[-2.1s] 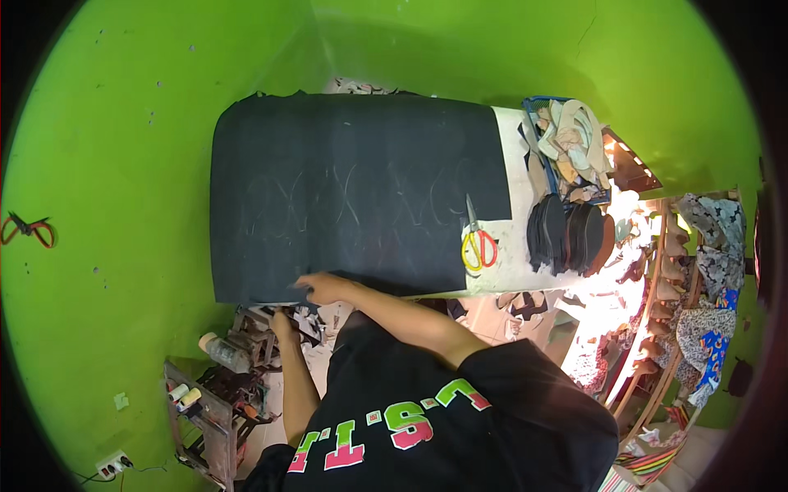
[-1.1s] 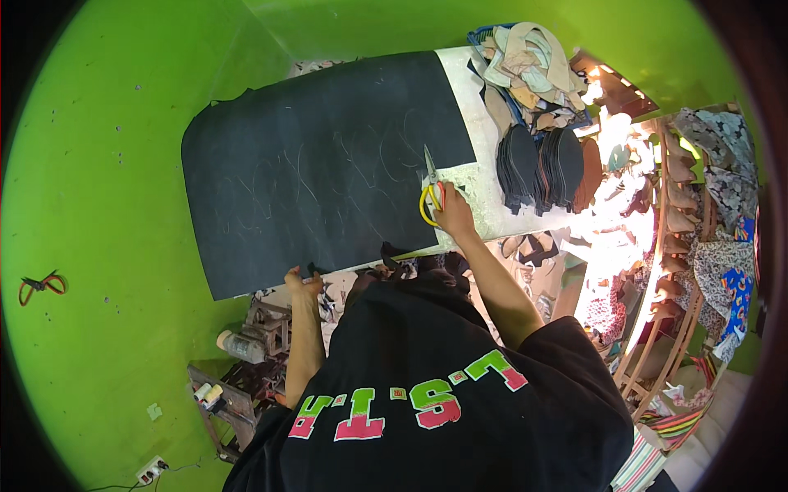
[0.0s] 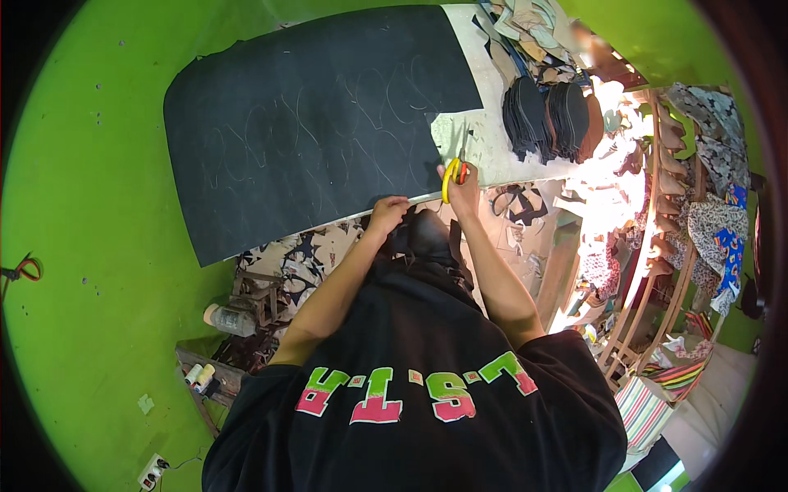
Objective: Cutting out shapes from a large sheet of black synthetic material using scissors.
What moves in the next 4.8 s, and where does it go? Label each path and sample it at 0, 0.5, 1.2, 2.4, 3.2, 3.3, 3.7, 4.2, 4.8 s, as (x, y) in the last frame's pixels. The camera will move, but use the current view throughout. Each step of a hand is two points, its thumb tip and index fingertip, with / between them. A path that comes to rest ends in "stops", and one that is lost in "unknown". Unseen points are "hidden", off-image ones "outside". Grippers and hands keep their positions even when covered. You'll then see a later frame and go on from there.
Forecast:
scissors with yellow and red handles: (459, 166) (462, 167) (425, 211) (423, 211) (425, 212) (423, 208) (423, 212) (420, 202) (417, 198)
left hand: (407, 204)/(407, 201) (403, 186)/(404, 193) (394, 180)/(399, 186) (403, 179)/(401, 180) (404, 181)/(399, 181) (404, 179)/(400, 179) stops
right hand: (437, 171)/(464, 166) (441, 178)/(461, 162) (413, 223)/(422, 212) (407, 212)/(420, 219) (412, 212)/(423, 226) (411, 201)/(416, 217) (410, 208)/(424, 228) (411, 185)/(409, 207) (411, 180)/(410, 205)

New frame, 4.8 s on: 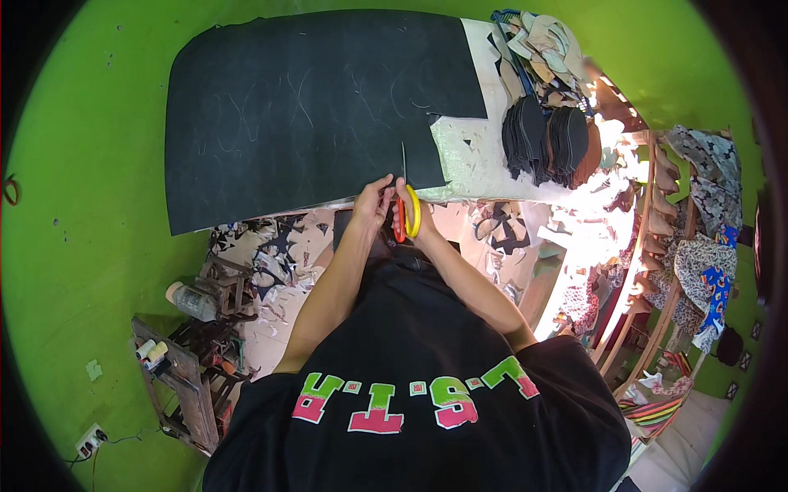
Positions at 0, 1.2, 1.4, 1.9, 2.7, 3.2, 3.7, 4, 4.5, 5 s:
scissors with yellow and red handles: (405, 194) (405, 182) (404, 184) (404, 180) (402, 183) (416, 201) (415, 186) (412, 174) (407, 168) (407, 159)
left hand: (390, 173)/(385, 179) (390, 174)/(387, 180) (388, 174)/(390, 188) (425, 180)/(387, 184) (420, 184)/(389, 199) (372, 174)/(383, 192) (384, 172)/(384, 176) stops
right hand: (401, 179)/(395, 205) (401, 164)/(393, 192) (396, 166)/(396, 193) (391, 180)/(401, 203) (389, 192)/(408, 202) (415, 184)/(408, 217) (416, 167)/(410, 210) (412, 154)/(406, 198) (396, 156)/(402, 193) (394, 148)/(404, 186)

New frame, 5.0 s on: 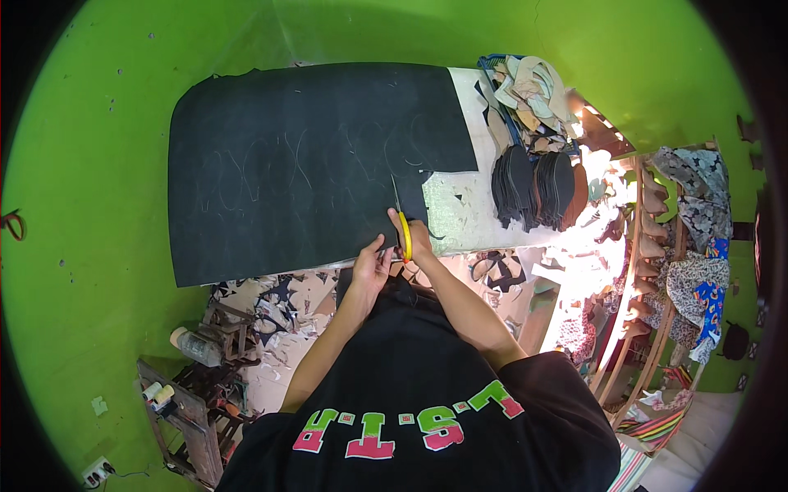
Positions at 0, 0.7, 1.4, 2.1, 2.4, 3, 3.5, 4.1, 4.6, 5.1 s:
scissors with yellow and red handles: (401, 218) (451, 246) (463, 189) (456, 176) (459, 173) (444, 174) (444, 177) (436, 176) (428, 181) (435, 188)
left hand: (380, 234)/(381, 235) (410, 241)/(399, 240) (383, 219)/(400, 225) (412, 203)/(411, 209) (415, 205)/(414, 209) (415, 207)/(414, 206) (412, 207)/(412, 206) (410, 209)/(411, 209) (409, 208)/(413, 209) (401, 203)/(403, 202)
right hand: (389, 208)/(400, 243) (441, 238)/(451, 265) (455, 193)/(478, 205) (455, 182)/(478, 183) (459, 181)/(480, 179) (443, 178)/(465, 180) (445, 187)/(464, 179) (435, 186)/(457, 177) (426, 191)/(449, 184) (430, 197)/(452, 191)

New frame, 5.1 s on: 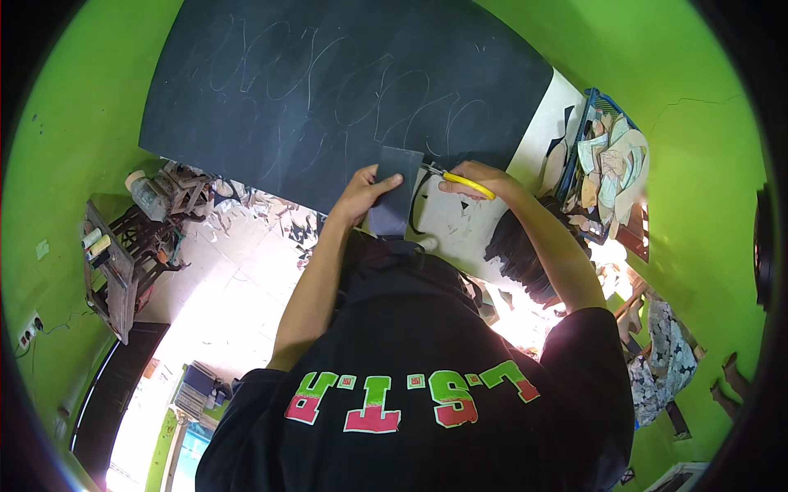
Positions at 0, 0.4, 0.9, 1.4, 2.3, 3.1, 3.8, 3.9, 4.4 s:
scissors with yellow and red handles: (451, 180) (452, 197) (480, 168) (424, 201) (399, 239) (430, 227) (461, 247) (470, 255) (422, 288)
small black piece with traced outline: (393, 192) (363, 165) (368, 127) (314, 45) (270, 49) (281, 64) (285, 57) (315, 9) outside
left hand: (403, 178)/(407, 176) (360, 137)/(365, 133) (324, 125)/(329, 104) (319, 93)/(339, 44) (363, 46)/(376, 28) (392, 93)/(399, 88) (390, 104)/(383, 69) (378, 54)/(370, 43) (458, 6)/(442, 93)
right hand: (439, 187)/(464, 193) (445, 205)/(443, 218) (436, 148)/(449, 147) (400, 220)/(393, 178) (357, 278)/(375, 233) (375, 238)/(415, 251) (400, 266)/(432, 259) (405, 284)/(440, 252) (356, 350)/(405, 278)

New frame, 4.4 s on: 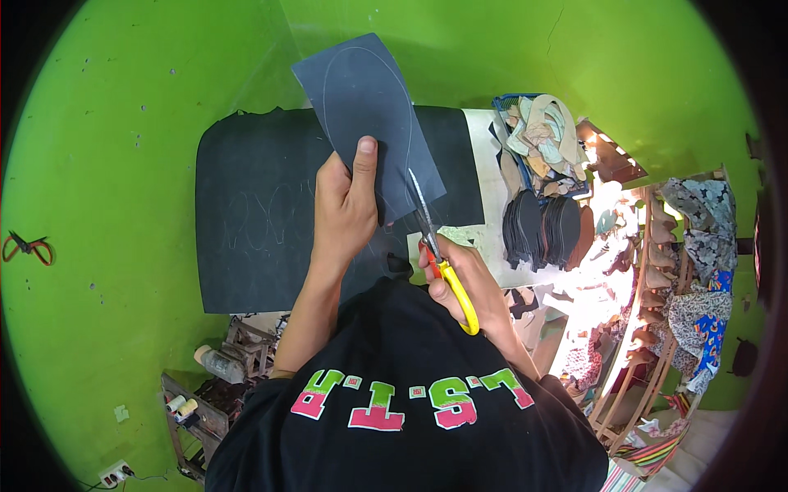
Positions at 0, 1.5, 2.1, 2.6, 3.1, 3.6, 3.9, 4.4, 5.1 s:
scissors with yellow and red handles: (437, 255) (423, 256) (427, 255) (433, 251) (438, 254) (445, 259) (445, 259) (448, 257) (455, 256)
small black piece with traced outline: (368, 125) (356, 137) (359, 152) (360, 157) (357, 163) (364, 177) (362, 178) (371, 189) (391, 198)
left hand: (369, 140)/(385, 166) (367, 152)/(380, 181) (375, 170)/(391, 197) (381, 151)/(371, 142) (389, 166)/(374, 154) (404, 189)/(389, 174) (402, 189)/(387, 174) (413, 203)/(401, 179) (414, 192)/(407, 183)
right hand: (418, 290)/(434, 268) (402, 283)/(419, 284) (411, 281)/(401, 268) (414, 268)/(423, 276) (415, 277)/(428, 284) (439, 308)/(425, 277) (429, 289)/(432, 287) (434, 284)/(436, 283) (445, 280)/(445, 266)

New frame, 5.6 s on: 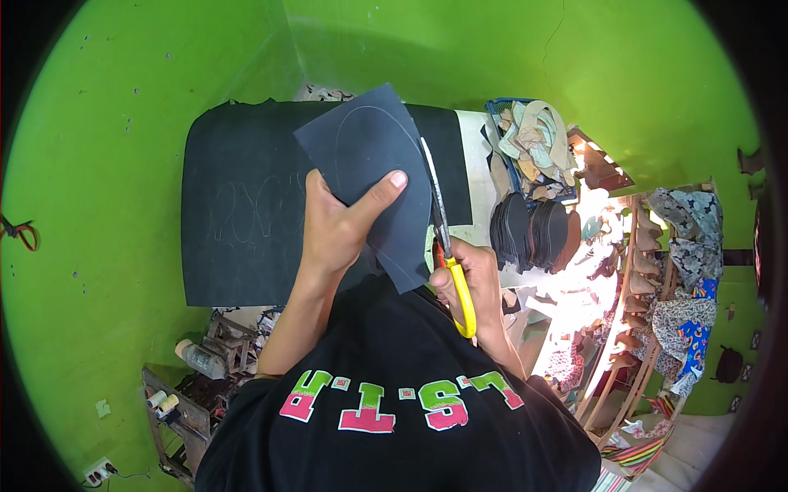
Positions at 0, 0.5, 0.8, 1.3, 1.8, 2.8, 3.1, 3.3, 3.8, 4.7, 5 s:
scissors with yellow and red handles: (446, 246) (448, 249) (450, 248) (456, 250) (451, 244) (454, 250) (454, 253) (455, 252) (475, 243) (460, 249) (461, 248)
small black piece with traced outline: (376, 181) (388, 197) (383, 195) (397, 214) (387, 202) (400, 235) (396, 235) (387, 232) (379, 245) (388, 237) (391, 236)
left hand: (402, 173)/(397, 162) (417, 180)/(407, 169) (415, 178)/(406, 167) (431, 201)/(418, 190) (410, 174)/(407, 168) (429, 211)/(421, 205) (429, 215)/(420, 210) (421, 211)/(414, 204) (419, 230)/(410, 214) (432, 221)/(421, 211) (437, 218)/(425, 209)
right hand: (419, 278)/(445, 275) (435, 275)/(437, 260) (425, 281)/(444, 276) (433, 280)/(447, 266) (420, 274)/(456, 270) (435, 284)/(446, 266) (431, 286)/(449, 270) (425, 286)/(462, 274) (447, 272)/(468, 272) (437, 293)/(455, 252) (438, 289)/(455, 251)

